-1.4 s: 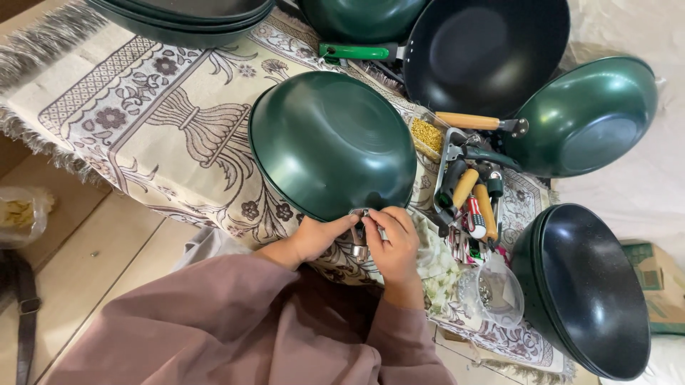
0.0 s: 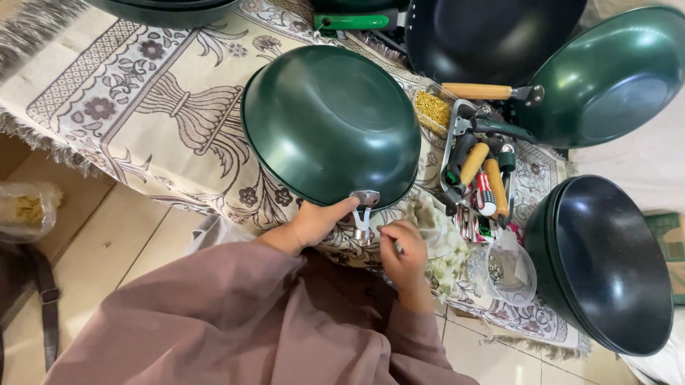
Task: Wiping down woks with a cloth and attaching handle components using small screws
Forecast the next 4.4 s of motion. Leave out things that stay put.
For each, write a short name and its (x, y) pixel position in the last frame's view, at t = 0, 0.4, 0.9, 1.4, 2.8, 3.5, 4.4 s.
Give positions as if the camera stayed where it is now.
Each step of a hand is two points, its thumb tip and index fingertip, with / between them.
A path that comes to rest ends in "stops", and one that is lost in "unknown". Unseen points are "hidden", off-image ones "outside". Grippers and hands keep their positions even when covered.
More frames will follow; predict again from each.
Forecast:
small screw: hidden hidden hidden (381, 209) (361, 199) stops
left hand: (358, 203)/(347, 183) (357, 200)/(346, 183) (359, 201)/(348, 182) (362, 202)/(351, 182) (369, 198)/(358, 180) (373, 200)/(361, 182) (362, 200)/(350, 182)
right hand: (381, 231)/(378, 228) (345, 239)/(346, 230) (347, 250)/(347, 244) (383, 211)/(382, 206) (365, 198)/(367, 196) (364, 201)/(366, 192) (370, 200)/(367, 190)

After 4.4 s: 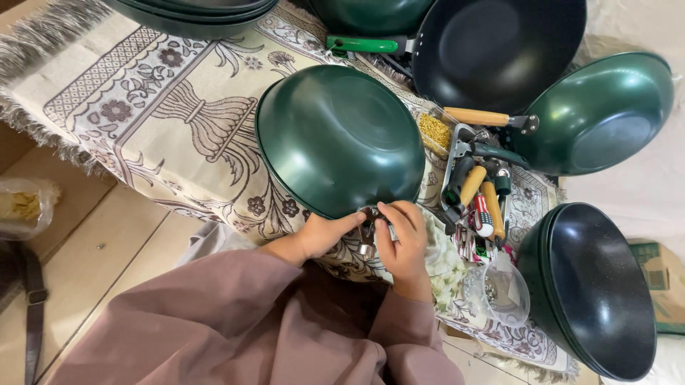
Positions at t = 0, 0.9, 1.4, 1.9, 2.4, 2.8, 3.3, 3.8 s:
green wok: (341, 140) (355, 143) (359, 143) stops
small screw: (375, 212) (384, 210) (387, 208) (388, 209) (382, 209) (380, 211) (380, 210) hidden
left hand: (370, 214)/(357, 196) (369, 211)/(356, 187) (367, 212)/(356, 186) (369, 210)/(359, 183) (372, 211)/(363, 186) stops
right hand: (381, 215)/(379, 204) (392, 246)/(385, 211) (393, 256)/(387, 208) (392, 251)/(388, 210) (383, 210)/(386, 206) (382, 211)/(384, 208) (384, 209)/(388, 210) (390, 207)/(386, 210)

